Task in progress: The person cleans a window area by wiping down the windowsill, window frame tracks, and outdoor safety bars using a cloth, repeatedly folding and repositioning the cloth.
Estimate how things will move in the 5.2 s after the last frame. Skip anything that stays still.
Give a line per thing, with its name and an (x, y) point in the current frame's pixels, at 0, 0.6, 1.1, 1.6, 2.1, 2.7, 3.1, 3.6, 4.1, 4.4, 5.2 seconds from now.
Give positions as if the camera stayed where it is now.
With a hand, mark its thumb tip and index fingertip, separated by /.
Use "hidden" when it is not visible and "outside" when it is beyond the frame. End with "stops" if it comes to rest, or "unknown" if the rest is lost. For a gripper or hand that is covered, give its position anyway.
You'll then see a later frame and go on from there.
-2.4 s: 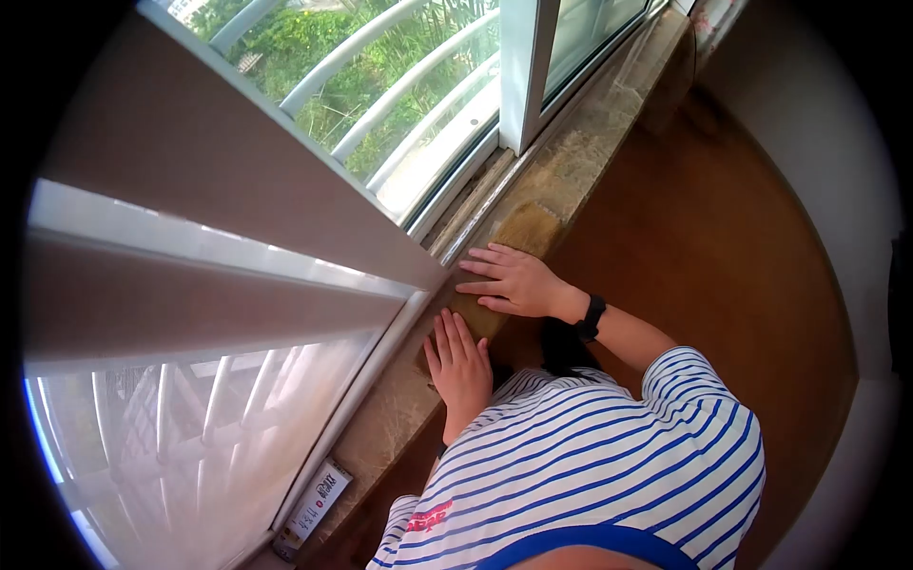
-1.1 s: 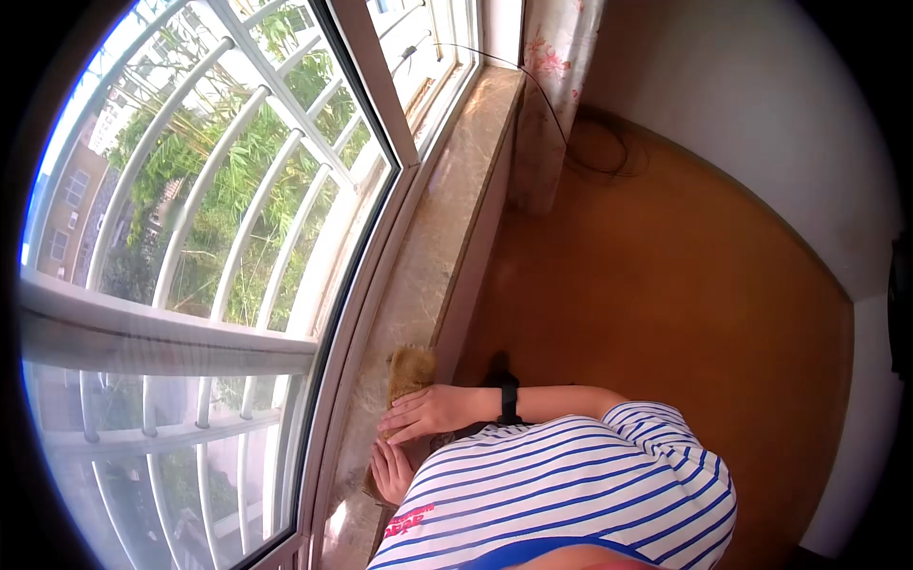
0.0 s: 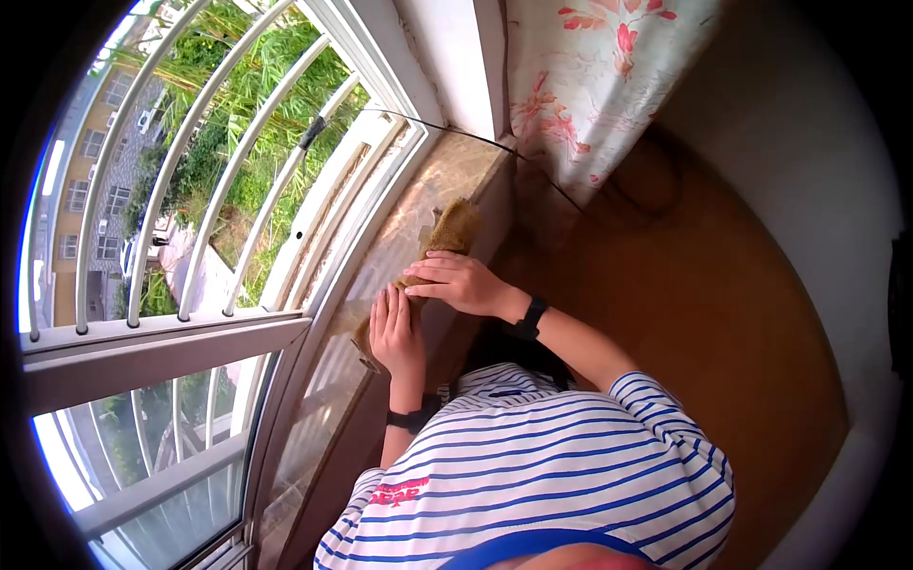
mustard-brown cleaning cloth: (421, 271) (480, 144) (509, 150) (561, 224) (602, 266) (594, 234) (526, 178) (524, 181) (528, 208) (545, 224) (629, 318)
thin black cable: (549, 181) (549, 181) (438, 142) (484, 176) (531, 220) (569, 186) (496, 145) (528, 167) (530, 194) (516, 194) (577, 262)
left hand: (410, 307)/(400, 288) (466, 155)/(450, 134) (472, 128)/(484, 140) (529, 168)/(528, 167) (606, 232)/(611, 242) (579, 223)/(576, 219) (539, 207)/(510, 186) (515, 204)/(494, 186) (539, 227)/(527, 193) (556, 246)/(552, 224) (632, 331)/(621, 306)
right hand: (430, 295)/(410, 294) (502, 153)/(504, 123) (521, 162)/(529, 124) (547, 198)/(540, 193) (611, 257)/(612, 246) (616, 226)/(611, 201) (559, 163)/(538, 143) (529, 189)/(529, 154) (512, 194)/(527, 188) (533, 214)/(540, 207) (623, 310)/(622, 301)

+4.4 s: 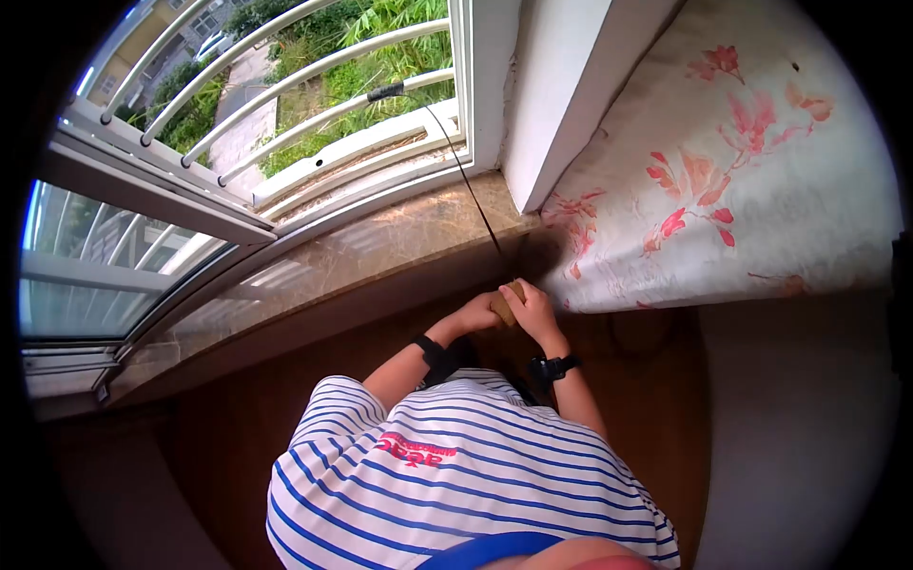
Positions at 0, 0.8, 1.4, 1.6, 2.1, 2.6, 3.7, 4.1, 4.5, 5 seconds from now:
mustard-brown cleaning cloth: (505, 304) (519, 422) (519, 466) (533, 495) (610, 498) (548, 495) (524, 499) (551, 484) (558, 484) (560, 514)
thin black cable: (506, 266) (525, 407) (521, 474) (536, 492) (585, 509) (558, 532) (550, 533) (573, 522) (576, 521) (562, 554)
left hand: (501, 326)/(512, 308) (515, 433)/(520, 408) (522, 440)/(534, 435) (520, 439)/(529, 435) (556, 443)/(565, 441) (532, 486)/(554, 493) (545, 495)/(544, 473) (537, 505)/(531, 494) (542, 487)/(541, 463) (550, 484)/(551, 483)
right hand: (500, 290)/(510, 288) (518, 411)/(523, 404) (517, 455)/(524, 442) (539, 480)/(549, 471) (607, 506)/(617, 495) (552, 500)/(560, 482) (531, 507)/(529, 474) (549, 476)/(552, 470) (553, 482)/(561, 464) (553, 514)/(567, 494)

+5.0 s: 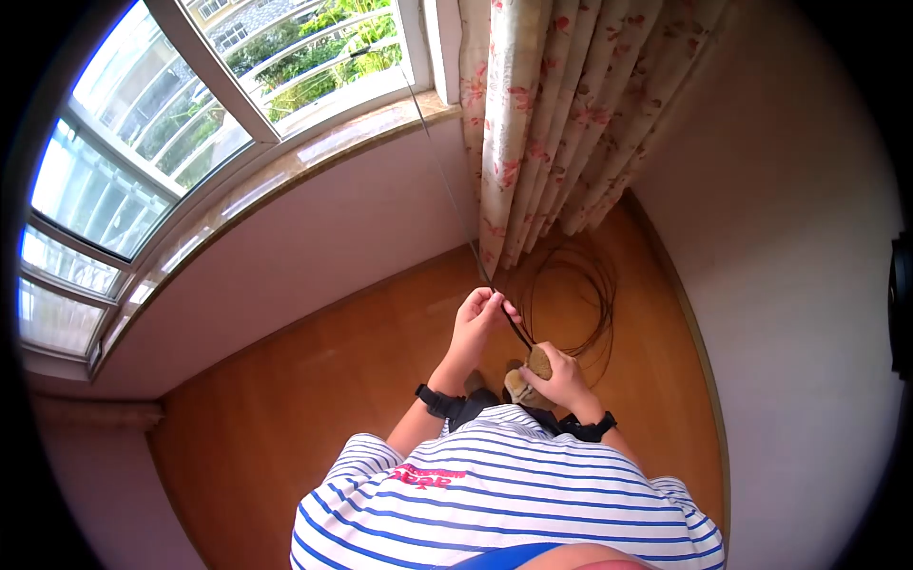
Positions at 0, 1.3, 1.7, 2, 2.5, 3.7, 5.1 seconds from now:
mustard-brown cleaning cloth: (531, 378) (457, 201) (492, 181) (449, 131) (397, 110) (352, 53) (335, 28)
thin black cable: (506, 313) (418, 121) (431, 107) (363, 36) stops
left hand: (496, 294)/(499, 298) (462, 188)/(462, 184) (457, 176)/(460, 170) (377, 102)/(381, 99) (340, 82)/(342, 71) (329, 81)/(332, 68) (332, 55)/(325, 42)
right hand: (520, 371)/(533, 348) (462, 210)/(463, 192) (501, 187)/(499, 163) (464, 119)/(476, 105) (399, 80)/(418, 69) (347, 60)/(344, 45) (339, 16)/(350, 6)

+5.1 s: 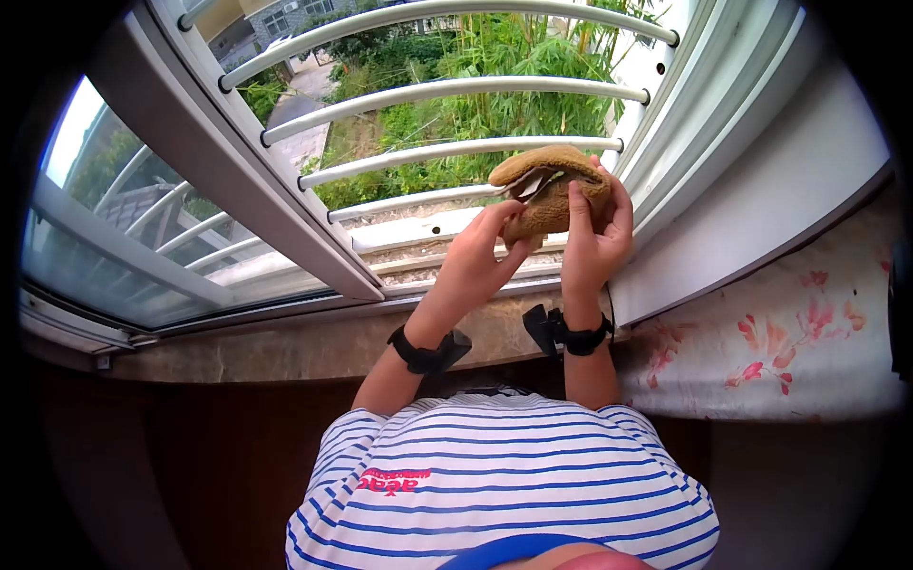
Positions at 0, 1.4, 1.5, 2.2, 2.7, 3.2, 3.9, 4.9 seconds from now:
mustard-brown cleaning cloth: (549, 192) (480, 130) (490, 130) (570, 197) (515, 225) (512, 220) (555, 196) (488, 266)
left hand: (526, 243)/(518, 206) (440, 134)/(428, 132) (440, 137)/(428, 128) (565, 227)/(534, 165) (506, 231)/(498, 206) (506, 214)/(515, 208) (426, 216)/(445, 210) (428, 241)/(440, 236)
right hand: (573, 183)/(597, 166) (457, 122)/(476, 126) (460, 129)/(484, 118) (583, 171)/(587, 153) (562, 190)/(547, 177) (520, 216)/(529, 190) (527, 223)/(565, 173) (539, 259)/(526, 230)

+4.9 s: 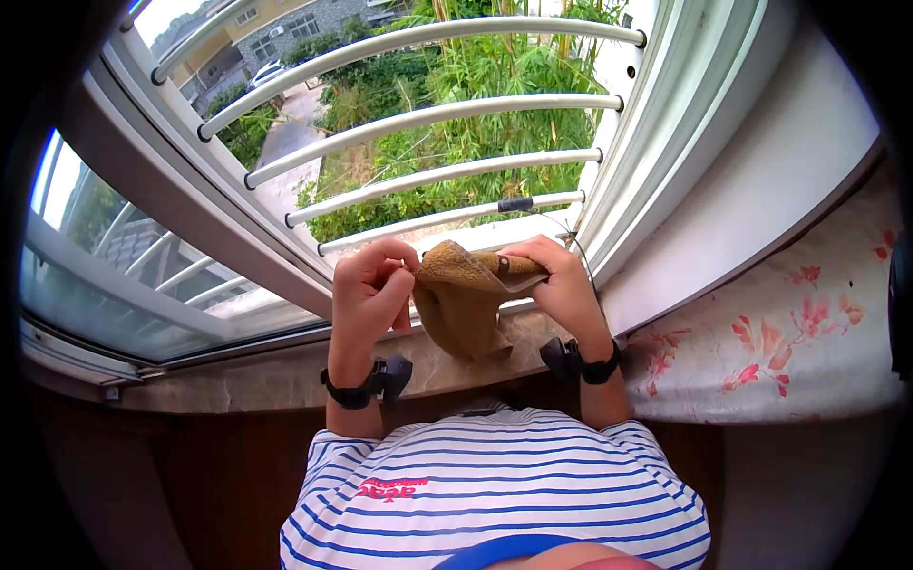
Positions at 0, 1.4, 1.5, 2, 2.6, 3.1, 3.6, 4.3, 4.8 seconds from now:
mustard-brown cleaning cloth: (468, 292) (452, 159) (454, 159) (544, 125) (396, 138) (354, 147) (430, 157) (474, 205) (462, 209)
left hand: (405, 274)/(416, 269) (433, 123)/(426, 89) (433, 116)/(429, 85) (529, 106)/(539, 73) (380, 141)/(344, 103) (368, 151)/(316, 136) (435, 183)/(426, 159) (517, 161)/(514, 144) (516, 169)/(519, 142)
right hand: (521, 279)/(505, 252) (425, 118)/(437, 99) (429, 116)/(441, 100) (532, 97)/(554, 66) (377, 119)/(399, 95) (343, 137)/(344, 113) (435, 169)/(424, 148) (531, 153)/(528, 140) (522, 153)/(524, 140)

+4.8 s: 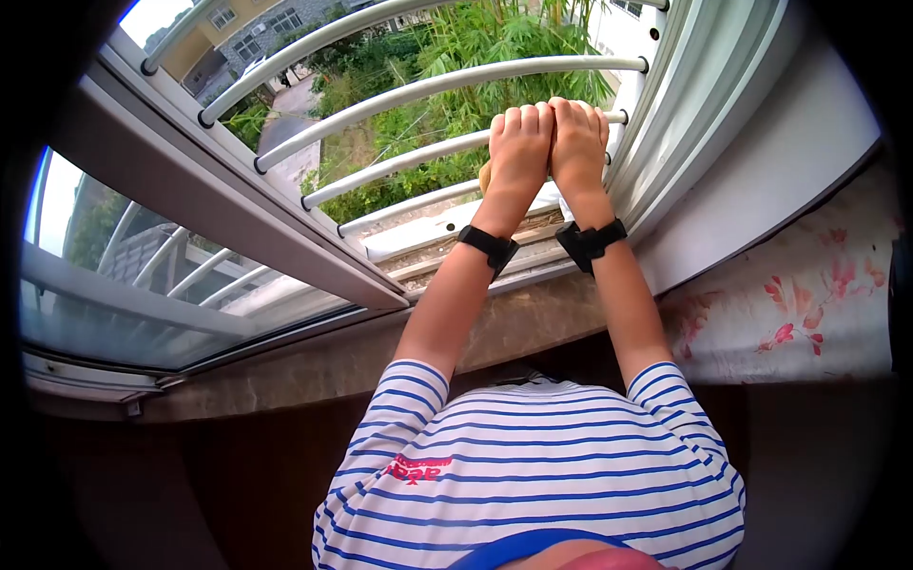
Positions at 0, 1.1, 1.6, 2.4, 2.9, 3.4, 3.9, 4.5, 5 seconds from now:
mustard-brown cleaning cloth: (489, 177) (492, 254) (505, 252) (507, 276) (472, 269) (453, 274) (569, 251) (568, 246) (568, 258)
left hand: (541, 134)/(544, 106) (498, 283)/(480, 252) (450, 258)/(437, 225) (497, 320)/(490, 290) (470, 304)/(463, 275) (459, 313)/(449, 285) (571, 286)/(573, 257) (571, 291)/(574, 258) (564, 302)/(577, 276)
right hand: (547, 117)/(548, 103) (509, 271)/(508, 238) (546, 240)/(544, 218) (547, 306)/(549, 268) (483, 322)/(486, 268) (480, 318)/(476, 276) (582, 290)/(596, 260) (579, 288)/(596, 257) (582, 302)/(586, 274)

